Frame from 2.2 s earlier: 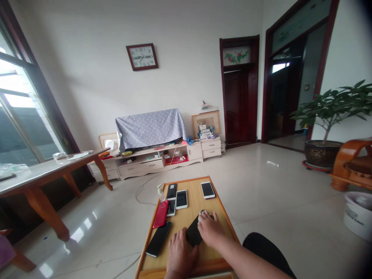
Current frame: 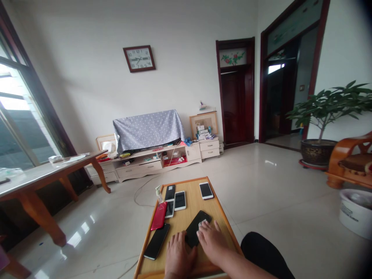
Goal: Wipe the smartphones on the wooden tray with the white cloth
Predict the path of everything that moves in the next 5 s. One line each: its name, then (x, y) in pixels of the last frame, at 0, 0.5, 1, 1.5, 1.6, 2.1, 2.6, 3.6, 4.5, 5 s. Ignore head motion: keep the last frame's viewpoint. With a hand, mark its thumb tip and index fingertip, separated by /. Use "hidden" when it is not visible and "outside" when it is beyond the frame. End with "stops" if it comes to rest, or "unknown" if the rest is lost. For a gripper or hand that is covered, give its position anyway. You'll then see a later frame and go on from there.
small white cloth: (203, 223) (201, 222) (201, 217) (201, 214) (199, 218) (201, 216) (200, 214) (201, 216) (196, 218) (201, 222)
right hand: (198, 233)/(196, 228) (195, 230)/(194, 226) (197, 224)/(195, 221) (199, 222)/(195, 219) (196, 227)/(193, 222) (200, 223)/(196, 217) (199, 220)/(196, 214) (200, 223)/(197, 217) (193, 226)/(190, 220) (199, 231)/(195, 225)

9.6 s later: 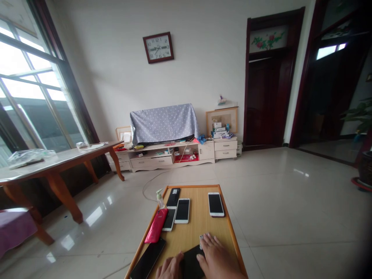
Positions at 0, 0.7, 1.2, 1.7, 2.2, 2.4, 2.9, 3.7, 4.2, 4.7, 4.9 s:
black smartphone: hidden hidden (200, 260) (196, 254) (196, 249) (197, 247) (197, 245) (200, 240) (201, 240) (202, 239) (195, 246)
small white cloth: (202, 241) (205, 238) (214, 253) (207, 237) (208, 232) (207, 233) (209, 231) (187, 244) (188, 242) (195, 235) (199, 232)
right hand: (200, 259)/(199, 239) (203, 253)/(202, 236) (212, 275)/(209, 251) (206, 253)/(205, 235) (207, 243)/(206, 229) (202, 248)/(203, 233) (204, 243)/(205, 230) (183, 264)/(181, 250) (183, 259)/(181, 245) (184, 252)/(180, 240) (198, 233)/(197, 223)

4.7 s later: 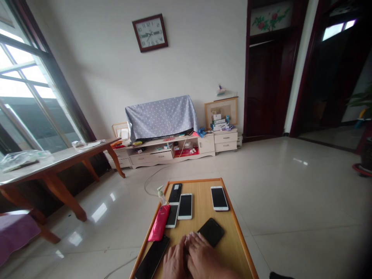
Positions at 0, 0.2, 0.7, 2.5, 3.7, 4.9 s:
black smartphone: (207, 236) (200, 244) (205, 241) (203, 238) (217, 227) (212, 216)
small white cloth: (200, 233) (203, 230) (209, 241) (213, 218) (216, 217) (208, 230)
left hand: (190, 267)/(186, 238) (193, 267)/(186, 238) (195, 270)/(192, 245) unknown
right hand: (188, 252)/(184, 239) (203, 231)/(201, 220) (212, 258)/(203, 244) (214, 216)/(211, 217) (220, 225)/(213, 217) (217, 238)/(209, 232)

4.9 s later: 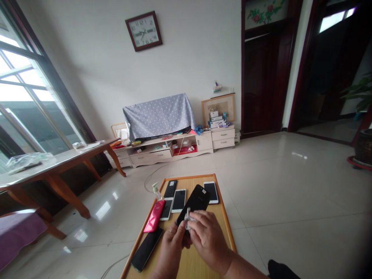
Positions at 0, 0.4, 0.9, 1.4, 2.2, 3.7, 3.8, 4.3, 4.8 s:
black smartphone: (194, 206) (193, 216) (198, 218) (201, 216) (197, 224) (191, 214) (193, 219) (194, 221) (190, 219)
small white cloth: (188, 218) (199, 206) (194, 211) (189, 218) (203, 200) (194, 211) (203, 201) stops
left hand: (186, 224)/(190, 230) (188, 227)/(191, 234) (192, 229)/(193, 237) (193, 228)/(194, 236) (190, 229)/(190, 241) (183, 228)/(184, 232) (184, 231)/(185, 236) (185, 232)/(185, 237) (185, 228)/(183, 231)
right hand: (196, 224)/(189, 219) (202, 211)/(200, 212) (200, 212)/(196, 212) (196, 216)/(193, 215) (205, 204)/(203, 204) (198, 216)/(194, 212) (207, 204)/(204, 201) (208, 206)/(205, 204) (205, 207)/(204, 207)

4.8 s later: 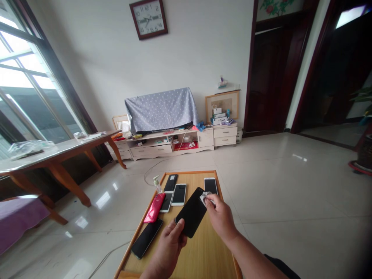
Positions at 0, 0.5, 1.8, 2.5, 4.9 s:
black smartphone: (192, 212) (198, 213) (188, 217) (193, 199) (215, 185)
left hand: (186, 221)/(184, 223) (195, 230)/(191, 234) (190, 235)/(177, 214) (199, 210)/(188, 203) (214, 191)/(207, 186)
right hand: (207, 201)/(205, 202) (201, 208)/(201, 214) (204, 205)/(201, 205) (208, 220)/(206, 220) (220, 195)/(221, 192)

